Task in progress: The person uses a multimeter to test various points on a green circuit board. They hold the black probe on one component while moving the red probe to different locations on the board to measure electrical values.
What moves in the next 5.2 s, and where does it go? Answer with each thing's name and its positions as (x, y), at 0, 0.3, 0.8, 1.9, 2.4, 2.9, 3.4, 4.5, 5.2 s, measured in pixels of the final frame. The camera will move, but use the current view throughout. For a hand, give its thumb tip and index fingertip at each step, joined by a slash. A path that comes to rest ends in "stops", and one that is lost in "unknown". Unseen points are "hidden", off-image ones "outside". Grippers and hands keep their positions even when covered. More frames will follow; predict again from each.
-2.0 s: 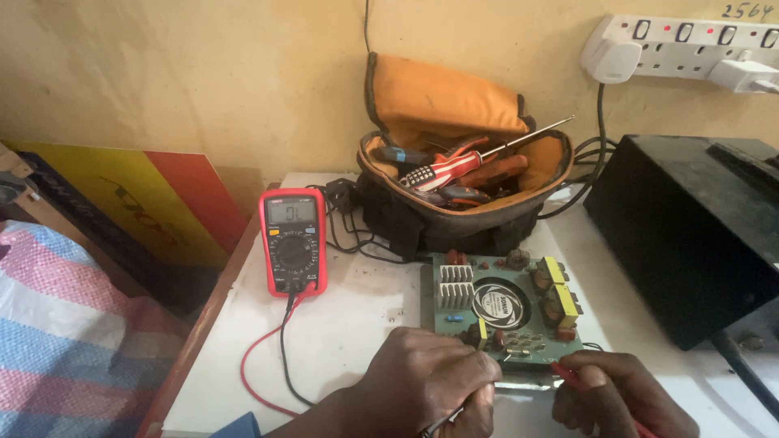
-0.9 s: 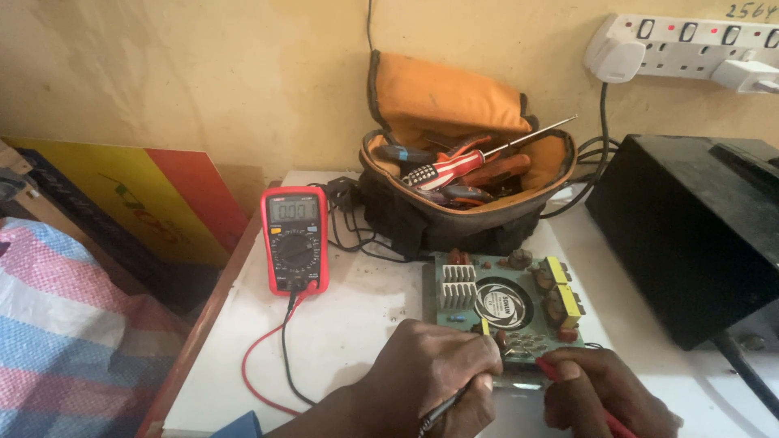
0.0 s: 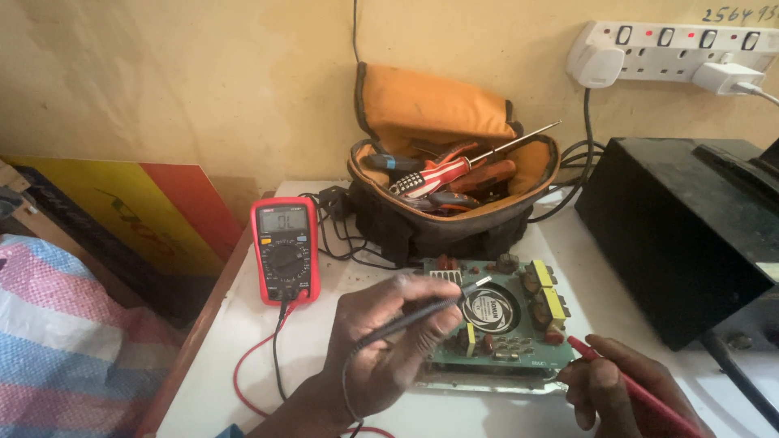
black multimeter probe: (420, 314) (388, 275) (476, 296) (461, 301) (458, 293) (460, 294) (413, 249) (430, 304) (427, 300)
red multimeter probe: (633, 386) (633, 381) (626, 373) (611, 376) (608, 376) (610, 375) (645, 374) (529, 402) (517, 398)
left hand: (452, 315)/(456, 295) (410, 279)/(426, 283) (505, 312)/(498, 309) (493, 312)/(484, 326) (490, 305)/(481, 325) (492, 307)/(481, 324) (445, 253)/(439, 276) (455, 306)/(435, 319) (452, 311)/(437, 322)
right hand: (596, 362)/(589, 346) (601, 356)/(579, 348) (612, 376)/(600, 369) (592, 346)/(577, 348) (589, 352)/(571, 354) (586, 354)/(565, 351) (639, 353)/(614, 361) (500, 378)/(501, 379) (500, 372)/(489, 374)

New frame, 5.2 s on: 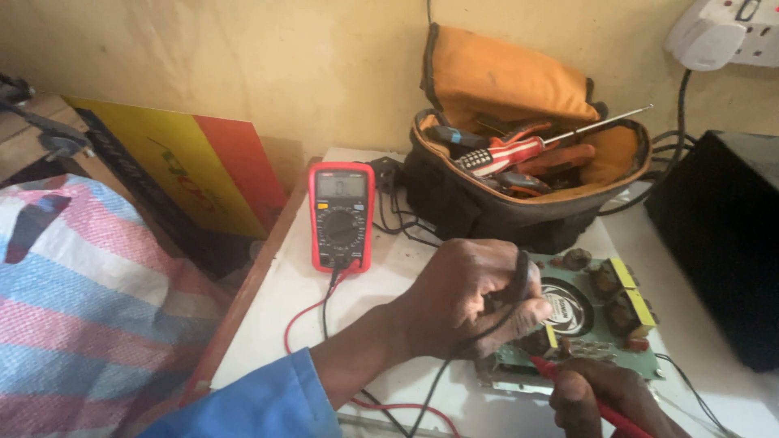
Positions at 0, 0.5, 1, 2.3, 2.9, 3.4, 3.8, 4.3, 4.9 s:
black multimeter probe: (516, 290) (517, 291) (515, 294) (486, 330) (489, 331) stops
red multimeter probe: (590, 402) (589, 391) (568, 367) (580, 288) (574, 285) stops
left hand: (549, 304)/(524, 314) (545, 317)/(520, 319) (535, 318)/(521, 315) (522, 341)/(513, 347) (524, 343)/(513, 348) (528, 343)/(515, 345) stops
right hand: (573, 372)/(556, 372) (576, 366)/(565, 371) (586, 356)/(569, 360) (554, 301)/(548, 303) (548, 296)/(547, 300) (546, 296)/(545, 303) (544, 297)/(547, 299) stops

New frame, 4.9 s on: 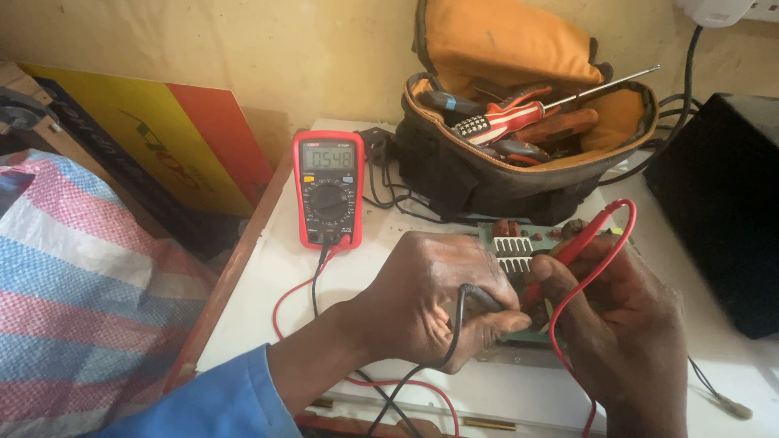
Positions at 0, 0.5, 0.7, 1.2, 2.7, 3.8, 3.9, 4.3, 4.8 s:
left hand: (528, 316)/(513, 318) (526, 315)/(511, 320) (523, 317)/(510, 320) (526, 323)/(493, 327) (530, 327)/(487, 325) (530, 330)/(493, 324) (524, 323)/(495, 323) (509, 307)/(466, 320) (510, 312)/(480, 317)

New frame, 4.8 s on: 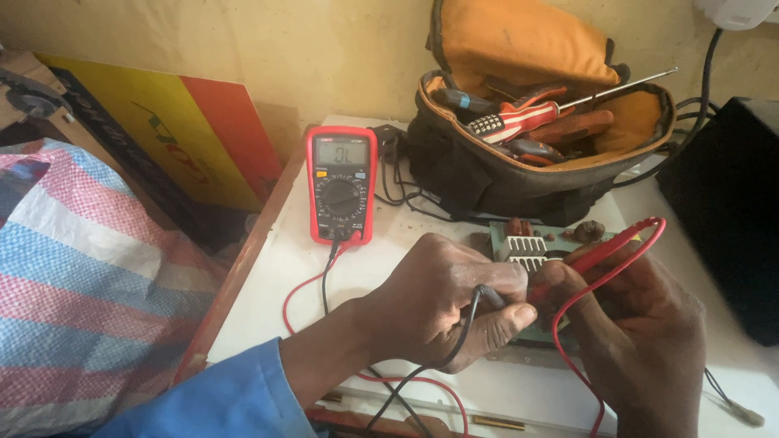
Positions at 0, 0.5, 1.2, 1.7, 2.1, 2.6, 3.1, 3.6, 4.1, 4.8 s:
left hand: (528, 310)/(496, 315) (533, 315)/(504, 318) (535, 315)/(500, 317) (533, 314)/(506, 319) (534, 319)/(505, 318) (538, 319)/(512, 318) (533, 311)/(502, 319) (534, 314)/(502, 319) (537, 320)/(503, 319) (536, 317)/(499, 324)
right hand: (549, 271)/(556, 270) (548, 271)/(554, 273) (551, 273)/(555, 281) (556, 266)/(562, 273) (554, 266)/(566, 270) (553, 269)/(560, 274) (555, 268)/(562, 270) (555, 269)/(559, 274) (554, 273)/(557, 278) (564, 264)/(566, 279)

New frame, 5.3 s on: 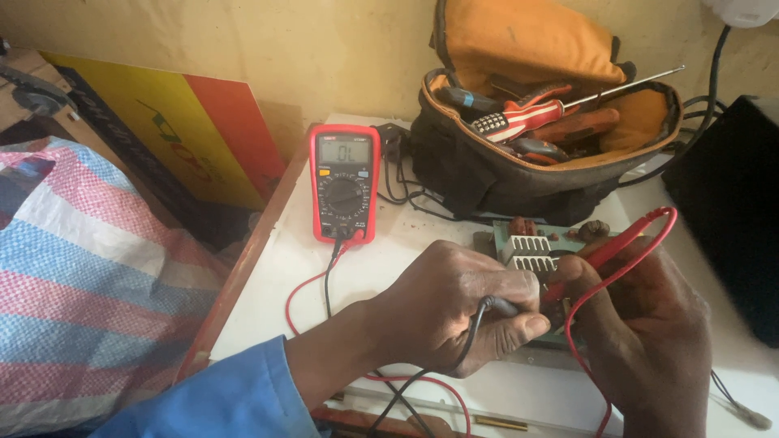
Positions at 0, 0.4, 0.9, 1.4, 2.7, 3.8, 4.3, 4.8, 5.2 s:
black multimeter probe: (505, 307) (505, 306) (507, 308) (479, 269) (487, 274) (490, 275) (490, 266) (559, 224) (614, 225)
red multimeter probe: (600, 255) (601, 255) (600, 256) (613, 264) (585, 277) (597, 277) (708, 284) (764, 304) (766, 364)
left hand: (541, 318)/(511, 326) (542, 319)/(515, 325) (544, 320)/(517, 322) (525, 285)/(498, 309) (522, 288)/(486, 302) (524, 289)/(484, 299) (528, 277)/(511, 291) (624, 248)/(609, 257) (664, 245)/(638, 233)
right hand: (565, 264)/(568, 271) (566, 265)/(572, 266) (564, 266)/(571, 268) (568, 267)/(571, 280) (541, 293)/(553, 284) (556, 287)/(571, 282) (744, 267)/(721, 276) (753, 280)/(745, 294) (737, 331)/(726, 339)

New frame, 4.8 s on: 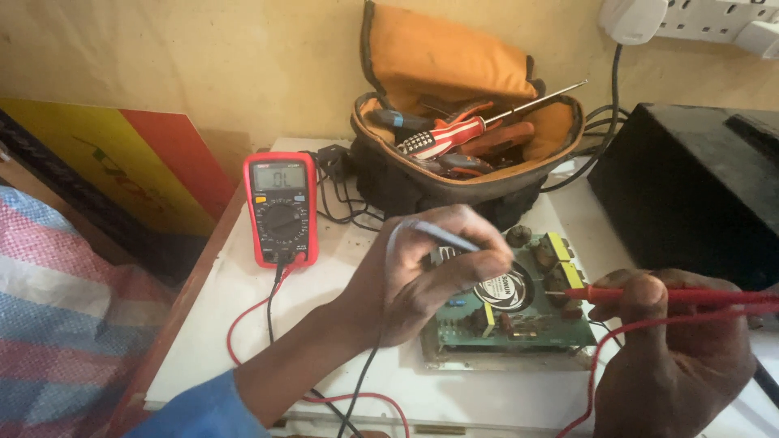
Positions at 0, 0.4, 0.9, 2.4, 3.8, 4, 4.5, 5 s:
black multimeter probe: (458, 241) (512, 236) (515, 258) (519, 269) (505, 258) (507, 255) (502, 250) (508, 252)
red multimeter probe: (651, 296) (658, 350) (630, 392) (630, 387) (610, 375) stops
left hand: (507, 260)/(506, 267) (549, 253)/(536, 241) (553, 286)/(538, 281) (547, 301)/(538, 293) (534, 285)/(528, 280) stops
right hand: (638, 275)/(639, 287) (632, 323)/(628, 330) (592, 362)/(593, 367) (604, 359)/(590, 354) (585, 350)/(582, 348) (584, 346)/(580, 347) stops

